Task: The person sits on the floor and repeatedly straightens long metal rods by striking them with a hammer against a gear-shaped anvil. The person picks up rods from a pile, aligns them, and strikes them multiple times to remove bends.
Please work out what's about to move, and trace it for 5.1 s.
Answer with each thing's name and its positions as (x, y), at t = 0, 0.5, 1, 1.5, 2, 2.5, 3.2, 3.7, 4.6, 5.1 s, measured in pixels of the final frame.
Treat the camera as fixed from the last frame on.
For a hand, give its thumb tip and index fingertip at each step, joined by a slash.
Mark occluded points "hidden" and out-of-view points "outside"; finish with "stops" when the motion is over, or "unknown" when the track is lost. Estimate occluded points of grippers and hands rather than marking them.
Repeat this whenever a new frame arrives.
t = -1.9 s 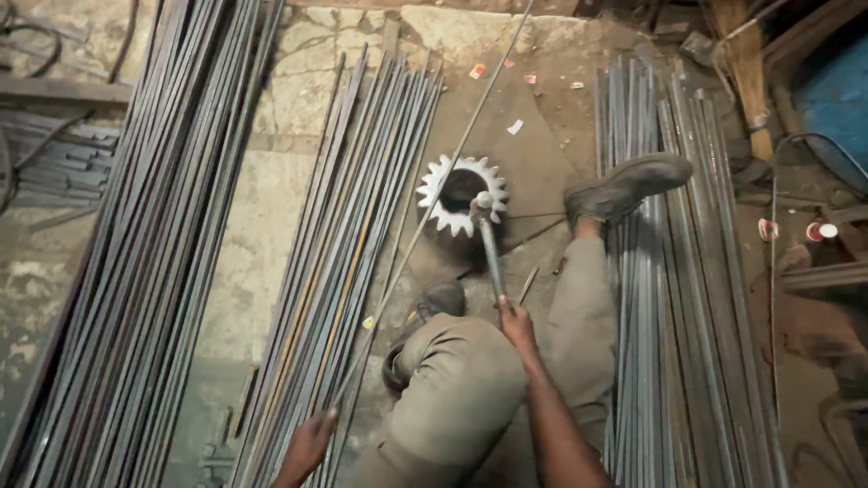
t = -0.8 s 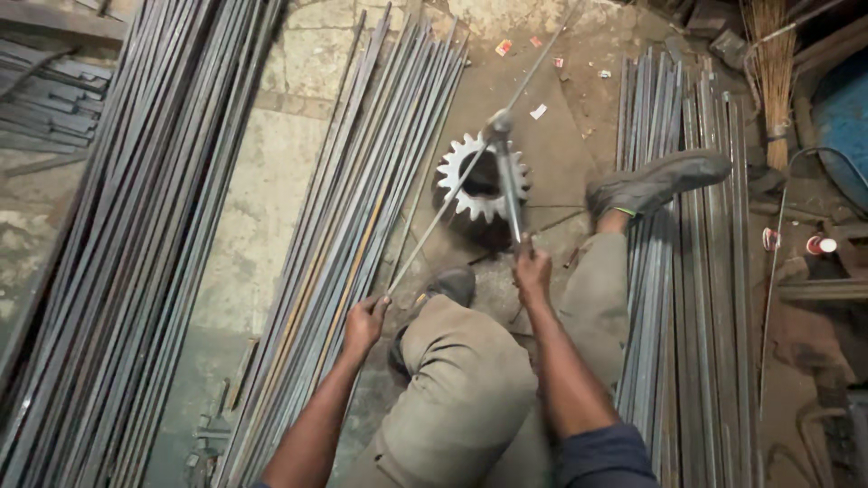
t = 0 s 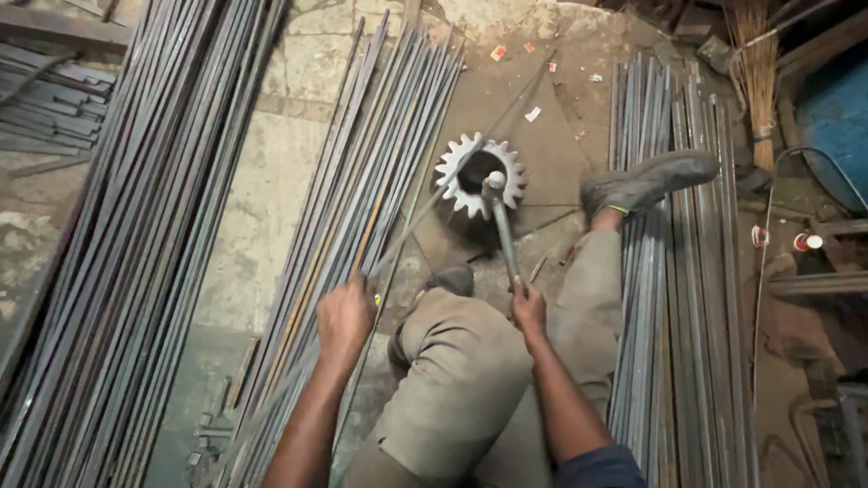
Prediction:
long thin metal rod: (385, 259) (448, 244) (372, 246) (358, 282) (341, 315) (336, 337) (443, 207) (513, 151) (692, 97) (680, 87)
metal-handled hammer: (505, 236) (504, 236) (503, 236) (512, 218) (481, 201) (491, 194) (501, 244) (503, 240) (497, 232) (497, 228)
left hand: (366, 285)/(360, 287) (500, 194)/(491, 195) (425, 198)/(426, 202) (329, 322)/(323, 322) (300, 364)/(301, 376) (256, 442)/(248, 468) (400, 286)/(401, 277) (486, 214)/(494, 218) (688, 143)/(735, 169) (681, 134)/(704, 200)
right hand: (516, 276)/(511, 289) (511, 278)/(504, 292) (512, 277)/(502, 290) (519, 273)/(508, 287) (501, 237)/(496, 254) (500, 243)/(496, 256) (511, 285)/(508, 300) (511, 284)/(505, 298) (502, 276)/(499, 280) (498, 276)/(495, 285)

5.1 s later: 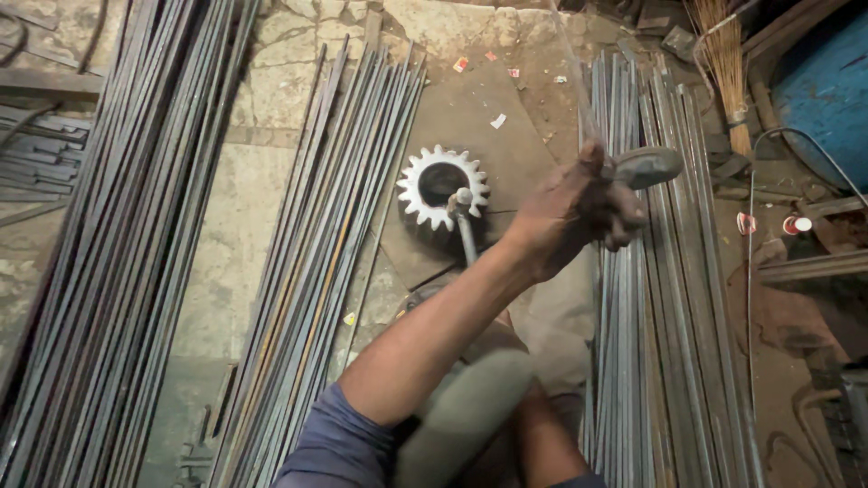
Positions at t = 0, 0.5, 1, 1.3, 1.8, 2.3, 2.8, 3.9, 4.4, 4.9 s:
long thin metal rod: (582, 98) (406, 209) (396, 234) (393, 232) (393, 236) (434, 181) (535, 118) (538, 93) (451, 173) (433, 219)
metal-handled hammer: (468, 241) (472, 254) (491, 196) (446, 207) (450, 220) (472, 249) (473, 241) (475, 238) (480, 250) (482, 249)
left hand: (587, 144)/(624, 207) (369, 280)/(372, 293) (343, 329)/(347, 340) (342, 332)/(344, 345) (341, 354)/(337, 354) (408, 277)/(425, 280) (549, 172)/(583, 200) (557, 147)/(627, 156) (438, 239)/(442, 243) (365, 382)/(353, 399)
right hand: (472, 290)/(471, 298) (469, 310)/(471, 322) (488, 260)/(481, 276) (460, 247)/(464, 268) (468, 254)/(472, 274) (478, 309)/(484, 333) (477, 299)/(479, 323) (477, 300)/(478, 323) (488, 300)/(486, 323) (490, 295)/(490, 317)

